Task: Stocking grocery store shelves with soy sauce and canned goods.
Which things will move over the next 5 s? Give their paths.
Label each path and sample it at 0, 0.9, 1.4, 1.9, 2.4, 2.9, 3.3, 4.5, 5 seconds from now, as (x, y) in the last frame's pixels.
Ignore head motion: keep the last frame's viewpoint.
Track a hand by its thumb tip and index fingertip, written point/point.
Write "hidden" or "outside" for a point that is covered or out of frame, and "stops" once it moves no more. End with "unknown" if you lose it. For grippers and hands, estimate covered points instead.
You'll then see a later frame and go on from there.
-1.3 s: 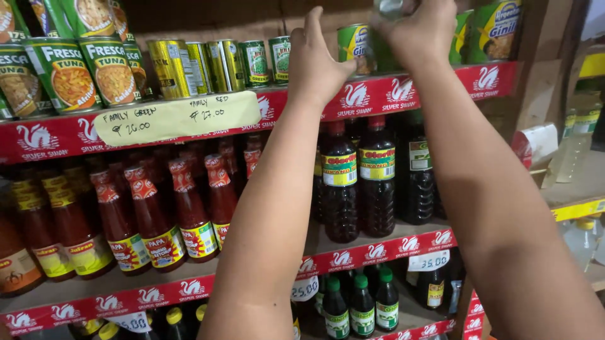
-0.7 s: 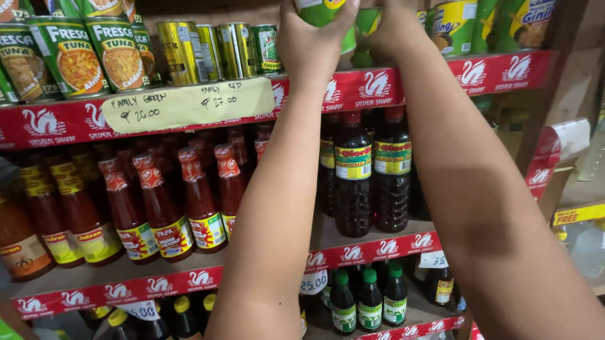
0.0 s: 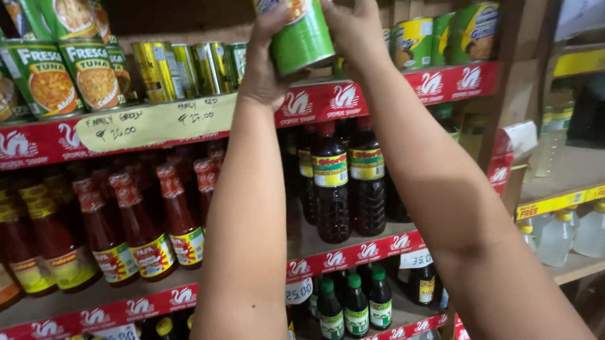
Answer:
green and yellow giniling can: (282, 17) (256, 2) (292, 27) (313, 238) outside outside stops
green and yellow giniling can: (304, 42) (291, 28) (324, 50) (322, 240) (322, 330) outside hidden hidden hidden
green and yellow giniling can: (475, 33) (482, 5) (432, 25) (383, 202) (350, 320) outside outside hidden hidden
left hand: (278, 14)/(303, 9) (270, 3)/outside (315, 15)/outside unknown
right hand: (319, 1)/outside (433, 29)/outside (434, 22)/(451, 14) (395, 159)/(403, 148) (348, 339)/(348, 296) outside/(349, 328) outside/(345, 313) unknown

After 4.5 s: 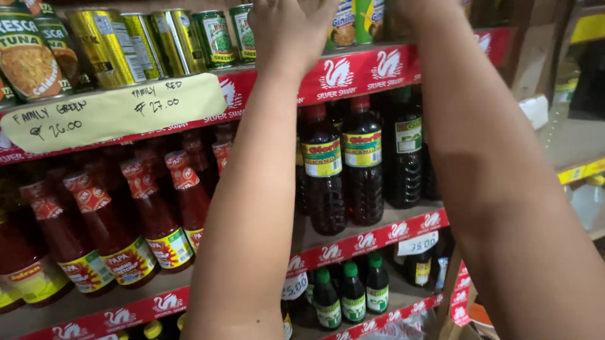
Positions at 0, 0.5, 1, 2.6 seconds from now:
green and yellow giniling can: hidden hidden outside (302, 277)
green and yellow giniling can: hidden outside outside (367, 261)
left hand: outside (331, 17)/outside outside (327, 314)/(282, 272)

